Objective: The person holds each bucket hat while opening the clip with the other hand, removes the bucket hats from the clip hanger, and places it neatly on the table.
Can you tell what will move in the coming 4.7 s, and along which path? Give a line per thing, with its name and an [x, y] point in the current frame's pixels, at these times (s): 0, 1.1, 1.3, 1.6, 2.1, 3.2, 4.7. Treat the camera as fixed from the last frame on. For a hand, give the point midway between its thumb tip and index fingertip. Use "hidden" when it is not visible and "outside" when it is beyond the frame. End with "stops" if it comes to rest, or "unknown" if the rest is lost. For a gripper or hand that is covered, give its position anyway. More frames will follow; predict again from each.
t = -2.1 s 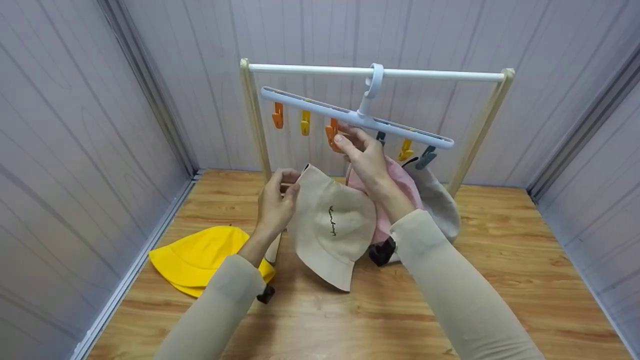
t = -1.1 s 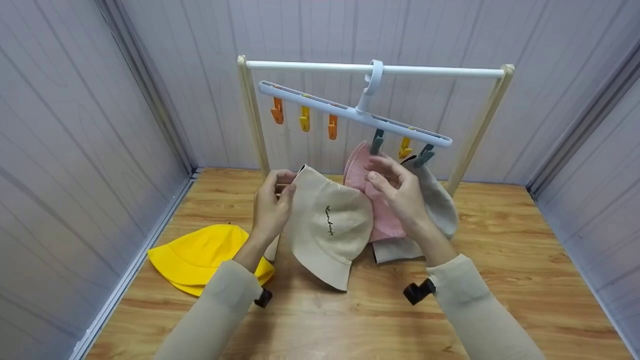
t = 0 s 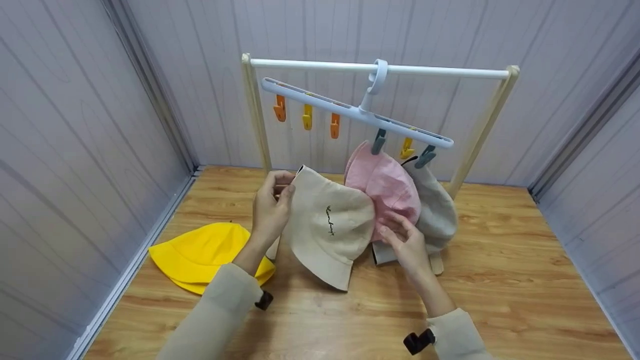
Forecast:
beige bucket hat with black script: [331, 226] [333, 226] [332, 226] [330, 230] [321, 239] [313, 252] [313, 263]
left hand: [290, 180] [289, 180] [287, 181] [280, 188] [259, 209] [251, 237] [255, 258]
right hand: [379, 219] [358, 252] [359, 253] [362, 251] [363, 248] [357, 240] [353, 248]

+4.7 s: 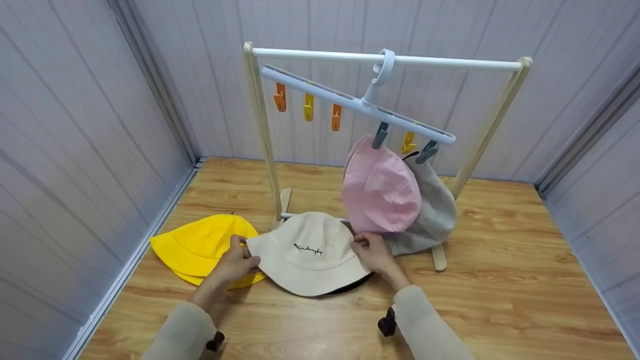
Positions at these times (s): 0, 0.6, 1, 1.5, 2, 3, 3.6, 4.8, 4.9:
beige bucket hat with black script: [309, 255] [309, 255] [309, 256] [308, 256] [306, 257] [307, 258] [311, 256] [326, 261] [326, 261]
left hand: [251, 248] [251, 250] [251, 252] [251, 252] [251, 251] [250, 251] [252, 240] [327, 166] [331, 164]
right hand: [350, 242] [349, 243] [349, 243] [348, 243] [348, 244] [348, 242] [367, 229] [410, 170] [413, 169]

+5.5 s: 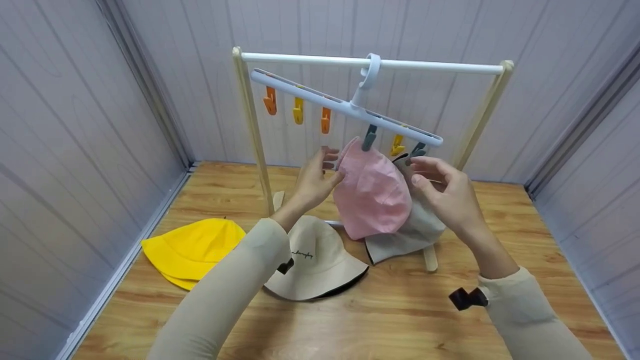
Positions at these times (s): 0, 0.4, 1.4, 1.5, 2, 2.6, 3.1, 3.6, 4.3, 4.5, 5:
right hand: [410, 167] [411, 169] [379, 141] [377, 140] [372, 135] [369, 130] stops

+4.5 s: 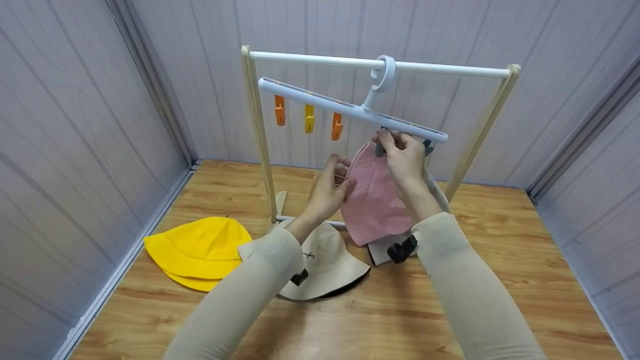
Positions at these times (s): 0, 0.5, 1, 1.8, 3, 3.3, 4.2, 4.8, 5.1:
left hand: [349, 170] [348, 172] [346, 174] [342, 177] [336, 182] stops

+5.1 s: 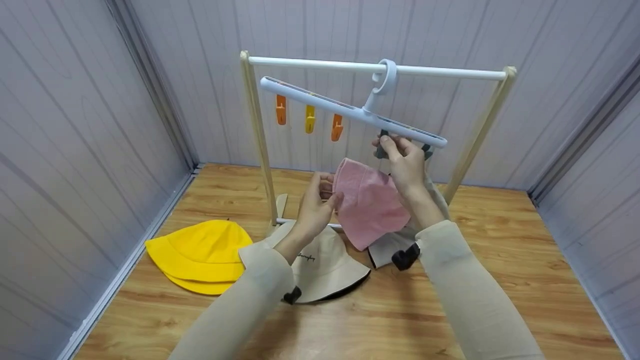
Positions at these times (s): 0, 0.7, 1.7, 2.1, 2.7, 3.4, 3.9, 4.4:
right hand: [377, 136] [377, 138] [383, 146] [389, 154] [415, 177] [413, 210] [392, 226] [391, 233]

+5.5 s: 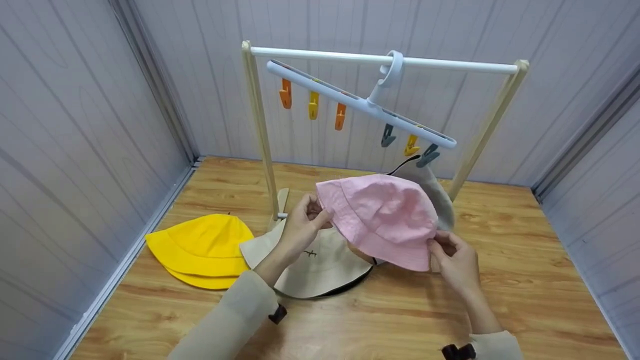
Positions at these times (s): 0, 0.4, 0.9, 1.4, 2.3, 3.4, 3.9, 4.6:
pink bucket hat: [382, 219] [384, 237] [385, 252] [386, 267] [395, 261] [402, 260] [408, 264] [409, 265]
left hand: [327, 208] [330, 225] [330, 243] [329, 258] [337, 261] [346, 274] stops
right hand: [426, 236] [428, 248] [429, 259] [427, 272] [436, 259] [442, 253] [445, 259] [445, 258]

